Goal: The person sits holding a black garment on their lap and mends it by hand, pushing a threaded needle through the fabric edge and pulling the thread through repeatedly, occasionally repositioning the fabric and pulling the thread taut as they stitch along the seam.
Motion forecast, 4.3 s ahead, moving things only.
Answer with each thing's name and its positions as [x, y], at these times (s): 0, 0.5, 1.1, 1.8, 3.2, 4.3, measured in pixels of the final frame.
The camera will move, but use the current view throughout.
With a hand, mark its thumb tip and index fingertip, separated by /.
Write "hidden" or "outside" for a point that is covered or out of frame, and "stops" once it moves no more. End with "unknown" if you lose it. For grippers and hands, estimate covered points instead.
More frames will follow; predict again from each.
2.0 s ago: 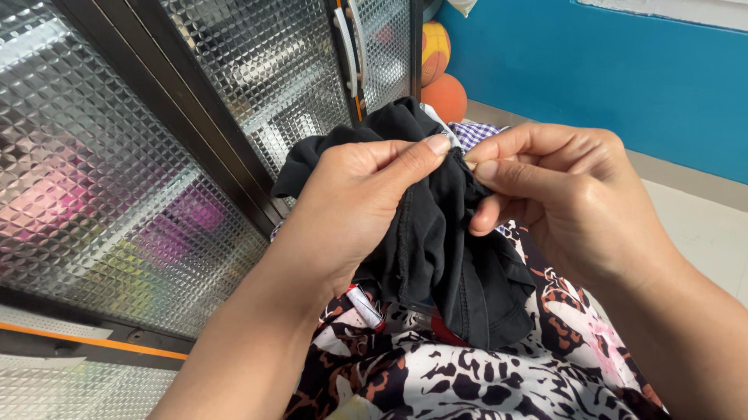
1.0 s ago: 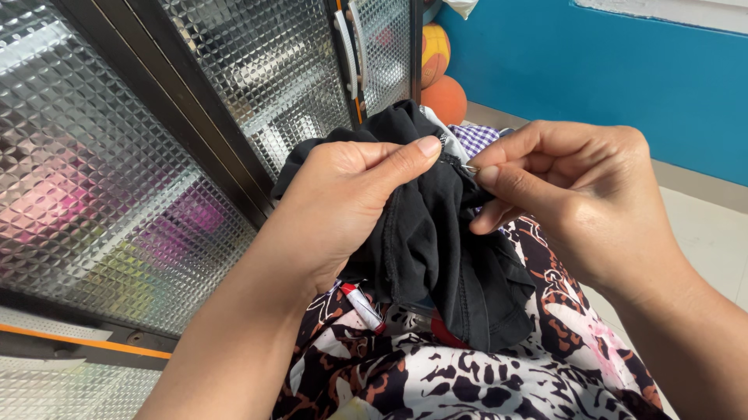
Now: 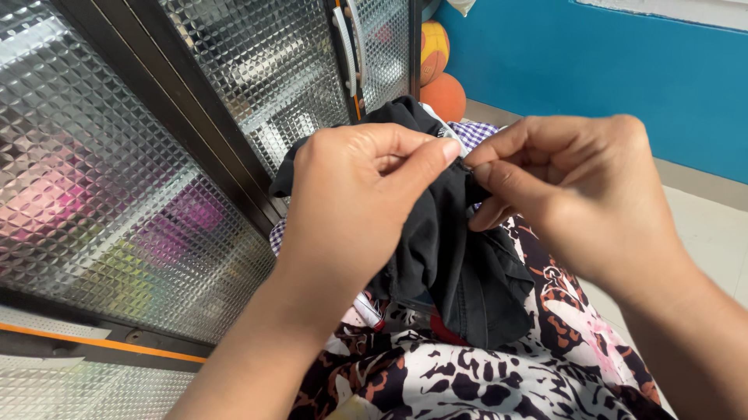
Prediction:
left hand: [448, 145]/[448, 160] [435, 148]/[448, 173] [448, 148]/[443, 166] [433, 158]/[438, 170] [441, 170]/[456, 191] [433, 160]/[456, 181]
right hand: [483, 165]/[474, 163] [501, 166]/[487, 170] [485, 174]/[475, 171] [495, 161]/[485, 166] [505, 152]/[487, 157] [504, 159]/[491, 162]

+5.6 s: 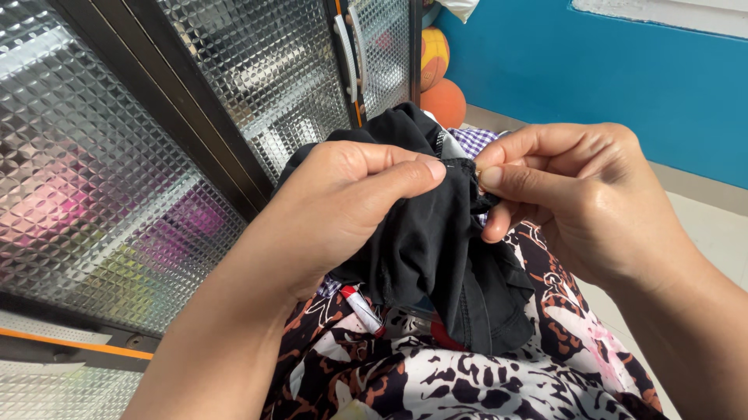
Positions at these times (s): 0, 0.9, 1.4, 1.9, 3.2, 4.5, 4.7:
black garment: [435, 243] [434, 242] [458, 253] [464, 250] [444, 243] [440, 235] [440, 236]
left hand: [431, 171]/[450, 193] [430, 167]/[440, 182] [471, 173]/[454, 161] [473, 159]/[464, 141] [448, 147]/[466, 167] [442, 155]/[467, 160] [442, 149]/[465, 154]
right hand: [495, 170]/[482, 171] [490, 166]/[480, 170] [495, 146]/[487, 144] [507, 144]/[502, 138] [503, 163]/[488, 161] [505, 147]/[492, 150] [506, 148]/[493, 151]

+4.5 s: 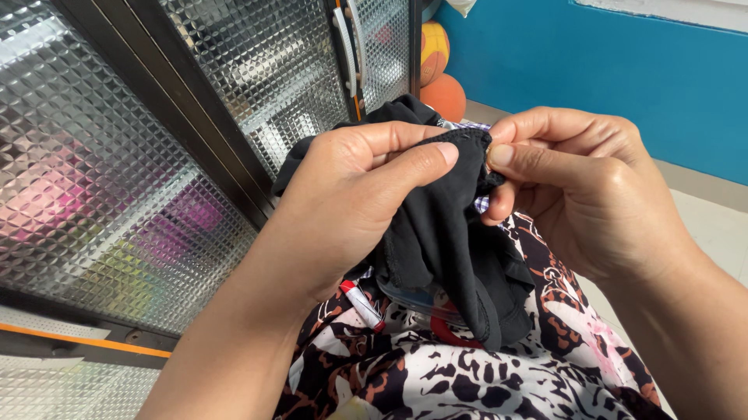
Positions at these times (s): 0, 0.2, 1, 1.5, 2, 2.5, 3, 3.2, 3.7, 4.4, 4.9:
black garment: [441, 231] [441, 231] [451, 236] [450, 237] [439, 233] [439, 235] [448, 237] [449, 237] [456, 245] [437, 237] [438, 237]
threaded sewing needle: hidden hidden hidden [468, 132] [464, 136] [460, 140] [458, 149] [481, 125] [512, 115] [542, 106] [478, 151]
left hand: [444, 150]/[468, 155] [444, 143]/[467, 149] [456, 147]/[450, 143] [457, 150]/[449, 144] [438, 139]/[462, 148] [448, 150]/[467, 162] [457, 157]/[456, 171] [460, 150]/[452, 163] [463, 171]/[450, 161] [427, 161]/[422, 166] [435, 163]/[429, 167]
right hand: [507, 142]/[494, 146] [508, 143]/[495, 146] [505, 147]/[491, 150] [505, 146]/[489, 152] [505, 149]/[490, 146] [489, 152]/[477, 145] [470, 139]/[476, 137] [488, 121]/[494, 125] [497, 112]/[506, 116] [549, 106]/[549, 116] [482, 160]/[472, 159]

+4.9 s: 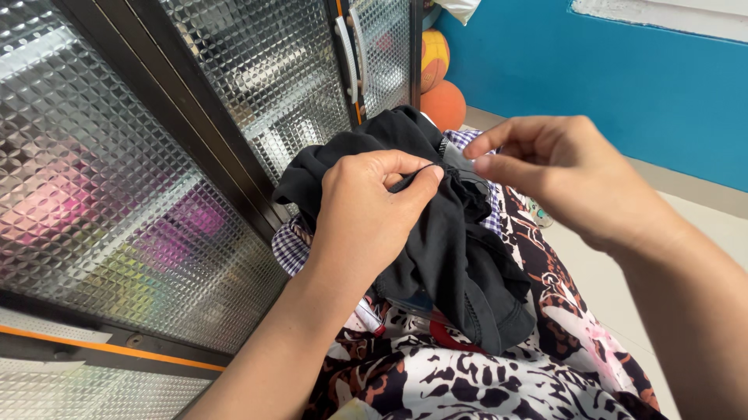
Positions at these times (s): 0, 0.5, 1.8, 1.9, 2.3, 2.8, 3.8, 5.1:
threaded sewing needle: [482, 156] [496, 139] hidden hidden hidden hidden hidden [473, 163]
left hand: [439, 168]/[433, 172] [438, 168]/[433, 174] [442, 170]/[436, 170] [442, 168]/[437, 170] [433, 158]/[431, 161] [424, 158]/[434, 165] [436, 158]/[445, 161] [454, 169]/[457, 156]
right hand: [485, 165]/[476, 165] [498, 145]/[497, 155] [489, 136]/[488, 146] [499, 128]/[498, 137] [479, 145]/[480, 153] [475, 166]/[476, 180] [524, 147]/[510, 134] [496, 173]/[493, 166]

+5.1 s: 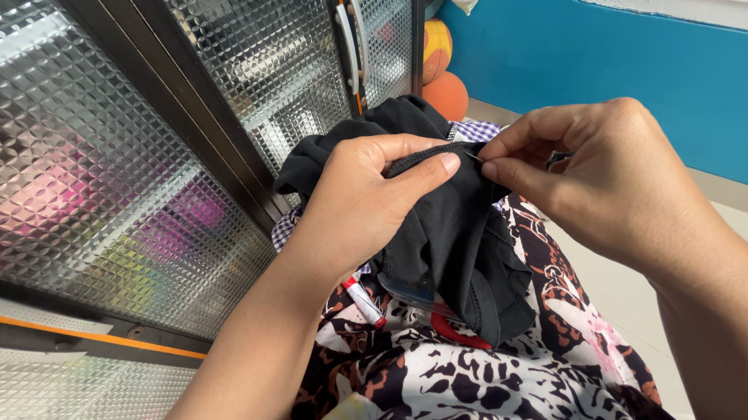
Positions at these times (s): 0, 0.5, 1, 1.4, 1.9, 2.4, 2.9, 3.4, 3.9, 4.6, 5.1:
left hand: [454, 162]/[458, 149] [455, 164]/[464, 152] [447, 150]/[453, 172] [446, 150]/[455, 160] [448, 151]/[453, 157] [446, 151]/[452, 157] [448, 151]/[454, 157] [456, 168]/[454, 164] [453, 178]/[451, 159] [443, 152]/[441, 155] [447, 154]/[461, 164]
right hand: [497, 166]/[495, 159] [493, 163]/[491, 160] [496, 173]/[494, 169] [494, 174]/[495, 171] [494, 173]/[495, 171] [497, 173]/[495, 171] [495, 170]/[493, 169] [489, 165]/[490, 155] [495, 166]/[486, 151] [497, 154]/[484, 149] [500, 161]/[485, 160]

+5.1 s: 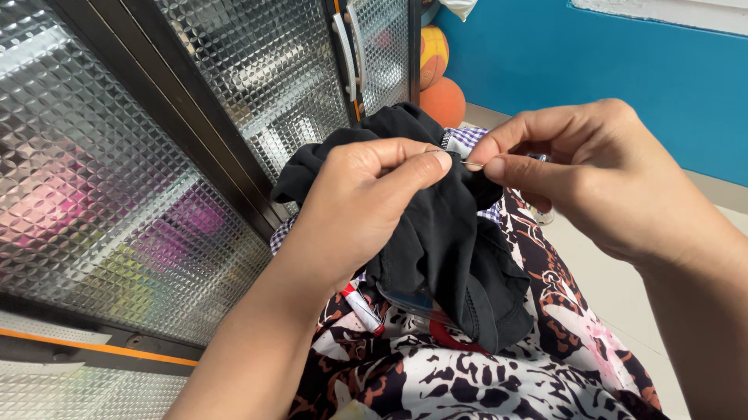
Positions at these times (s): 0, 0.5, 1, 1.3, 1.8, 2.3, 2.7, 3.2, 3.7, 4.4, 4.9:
threaded sewing needle: [469, 163] [470, 169] [466, 153] [470, 152] [469, 149] [455, 152] [465, 160] [474, 163] [478, 167] [472, 163] [459, 154]
left hand: [441, 159]/[455, 168] [441, 164]/[463, 168] [418, 151]/[442, 170] [435, 158]/[451, 166] [437, 149]/[449, 162] [448, 169]/[443, 181] [434, 161]/[431, 175] [441, 153]/[457, 167] [435, 157]/[456, 166] [436, 156]/[463, 165] [418, 147]/[440, 166]
right hand: [494, 165]/[480, 164] [491, 164]/[478, 169] [489, 153]/[476, 158] [489, 151]/[479, 152] [492, 144]/[484, 142] [490, 156]/[475, 150] [489, 157]/[477, 152] [500, 159]/[486, 162] [506, 162]/[487, 165] [491, 157]/[476, 163] [487, 159]/[473, 157]

